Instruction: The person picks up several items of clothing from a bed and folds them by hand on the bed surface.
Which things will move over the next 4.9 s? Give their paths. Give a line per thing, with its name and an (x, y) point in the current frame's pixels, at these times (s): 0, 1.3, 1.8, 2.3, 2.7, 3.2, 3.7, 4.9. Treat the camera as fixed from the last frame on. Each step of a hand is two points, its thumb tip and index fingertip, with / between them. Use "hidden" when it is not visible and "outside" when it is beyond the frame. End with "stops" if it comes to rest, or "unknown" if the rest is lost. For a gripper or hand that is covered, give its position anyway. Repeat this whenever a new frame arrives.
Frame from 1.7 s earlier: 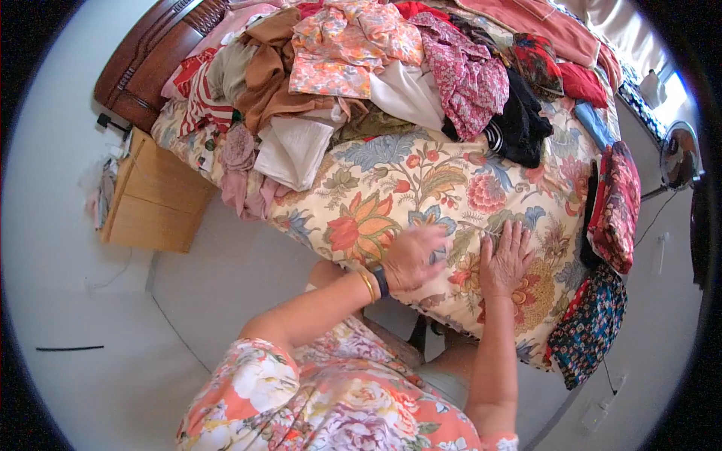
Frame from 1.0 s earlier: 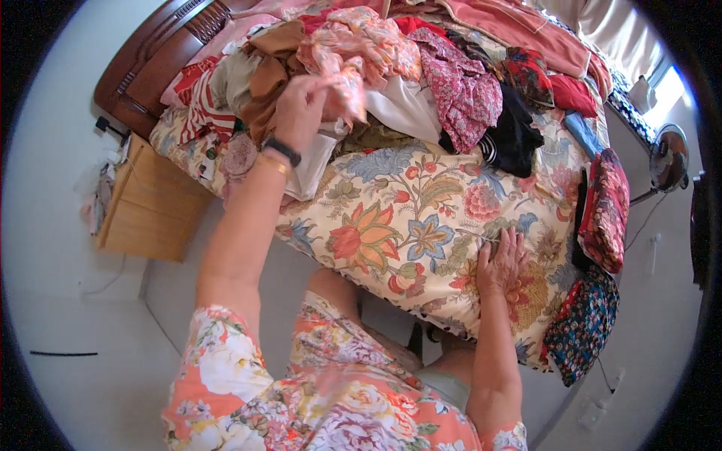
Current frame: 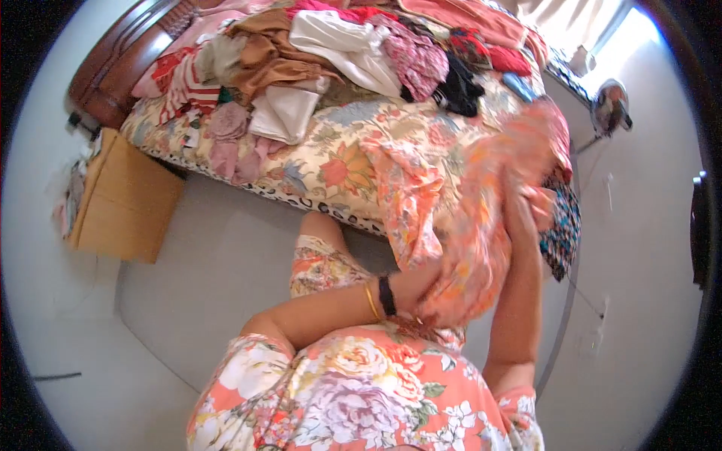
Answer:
orange floral drawstring garment: (468, 231) (434, 183) (430, 103) (421, 86) (455, 98) (442, 92) (440, 97) (435, 165)
left hand: (455, 243)/(486, 255) (326, 121)/(332, 108) unknown
right hand: (508, 166)/(492, 163) (570, 139)/(552, 131) unknown

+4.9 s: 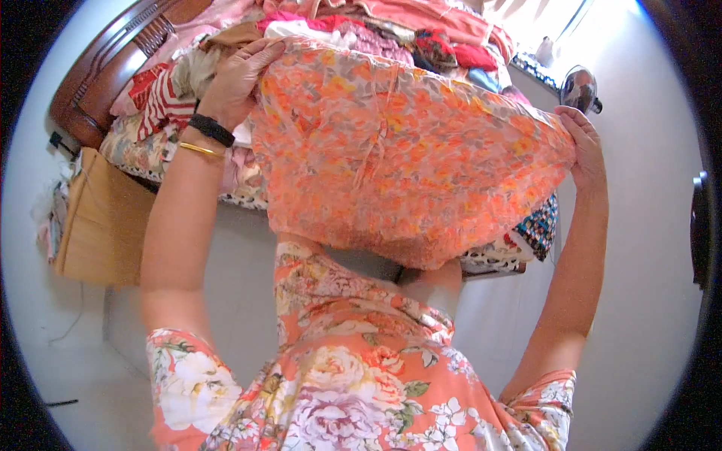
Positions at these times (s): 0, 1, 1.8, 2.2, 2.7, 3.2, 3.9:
orange floral drawstring garment: (406, 158) (377, 197) (377, 195) (378, 194) (376, 194) stops
left hand: (278, 47)/(290, 42) (330, 191)/(330, 190) (358, 199)/(363, 200) (354, 196)/(358, 199) (359, 201)/(361, 199) (361, 204)/(360, 200) (341, 192)/(347, 190)
right hand: (563, 115)/(555, 110) (362, 201)/(371, 199) (369, 197)/(363, 202) (371, 196)/(371, 200) (370, 191)/(369, 195) (361, 197)/(360, 198) (400, 196)/(401, 202)

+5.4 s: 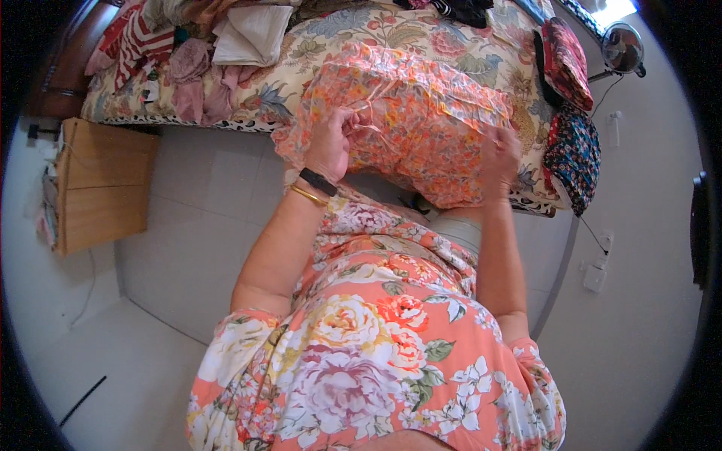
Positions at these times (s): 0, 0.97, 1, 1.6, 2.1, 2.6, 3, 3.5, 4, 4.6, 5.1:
left hand: (345, 108)/(351, 115) (328, 124)/(332, 125) (318, 126)/(324, 128) (312, 136)/(308, 133) (395, 119)/(400, 110) (399, 111)/(403, 106) (399, 111)/(405, 102) (398, 111)/(403, 104) (399, 114)/(399, 107) (274, 160)/(276, 170) (187, 158)/(204, 166)
right hand: (486, 131)/(488, 131) (408, 113)/(404, 115) (412, 114)/(409, 117) (448, 154)/(445, 155) (405, 126)/(409, 119) (411, 114)/(419, 106) (408, 114)/(415, 110) (407, 114)/(413, 109) (404, 110)/(408, 112) (516, 166)/(510, 179) (580, 181)/(570, 181)

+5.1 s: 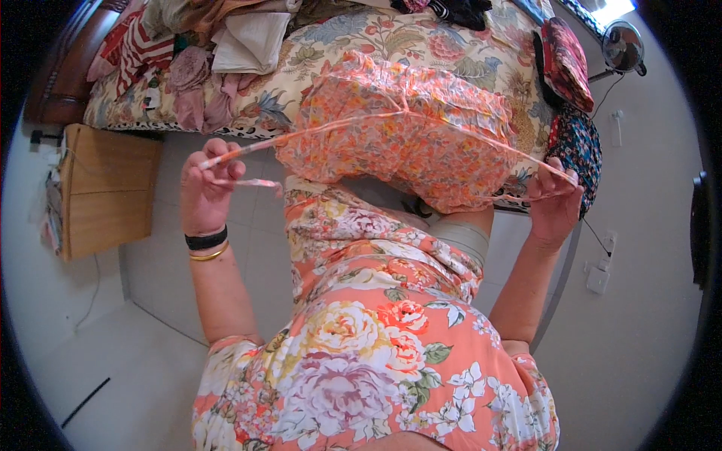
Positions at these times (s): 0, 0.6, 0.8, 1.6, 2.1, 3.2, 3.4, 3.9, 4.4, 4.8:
left hand: (191, 169)/(207, 176) (261, 79)/(283, 54) (360, 97)/(377, 72) (328, 160)/(326, 169) (306, 205)/(305, 208) (386, 131)/(383, 119) (385, 131)/(384, 124) (387, 120)/(392, 127) (387, 134)/(385, 132) (382, 144)/(381, 137)
right hand: (579, 186)/(569, 186) (556, 125)/(552, 86) (461, 104)/(454, 77) (445, 167)/(448, 169) (476, 194)/(472, 205) (401, 137)/(398, 126) (401, 134)/(394, 132) (411, 126)/(400, 122) (403, 132)/(401, 127) (409, 126)/(400, 122)

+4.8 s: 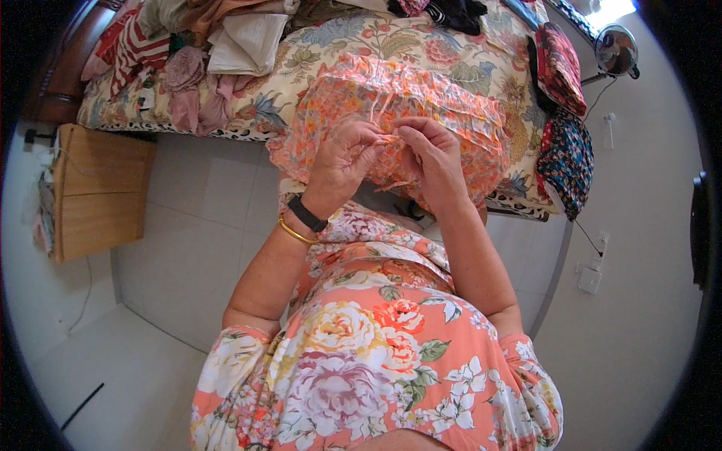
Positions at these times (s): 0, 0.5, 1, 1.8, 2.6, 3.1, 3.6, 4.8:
orange floral drawstring garment: (395, 124) (393, 124) (390, 124) (392, 125) (395, 125) (400, 127) (406, 133) (407, 140)
left hand: (379, 147)/(378, 141) (322, 153)/(322, 149) (296, 126)/(304, 131) (280, 122)/(283, 138) (298, 171)/(294, 174) (393, 125)/(374, 121) (313, 110)/(300, 107) (333, 82)/(325, 92)
right hand: (405, 130)/(396, 126) (437, 114)/(434, 105) (431, 98)/(430, 90) (454, 93)/(455, 87) (435, 167)/(431, 173) (403, 198)/(404, 199) (503, 150)/(498, 155) (497, 113)/(489, 112)

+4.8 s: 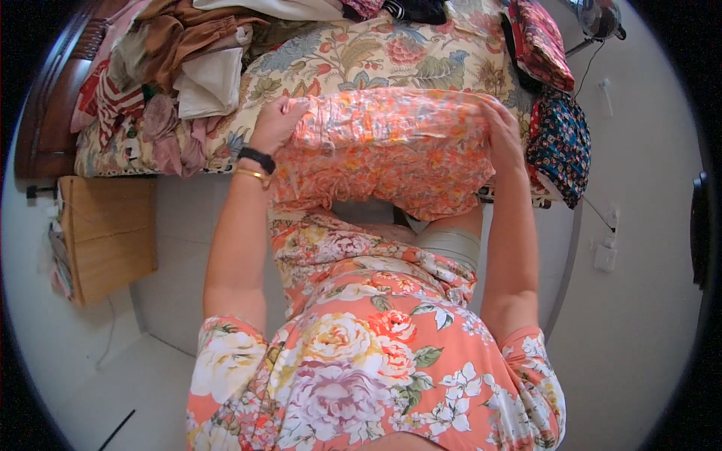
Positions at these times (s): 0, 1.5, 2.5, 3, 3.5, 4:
orange floral drawstring garment: (389, 149) (372, 129) hidden hidden (391, 61) (395, 10)
left hand: (307, 101)/(303, 111) (159, 33)/(180, 14) unknown
right hand: (480, 107)/(472, 106) (608, 106)/(587, 70) unknown

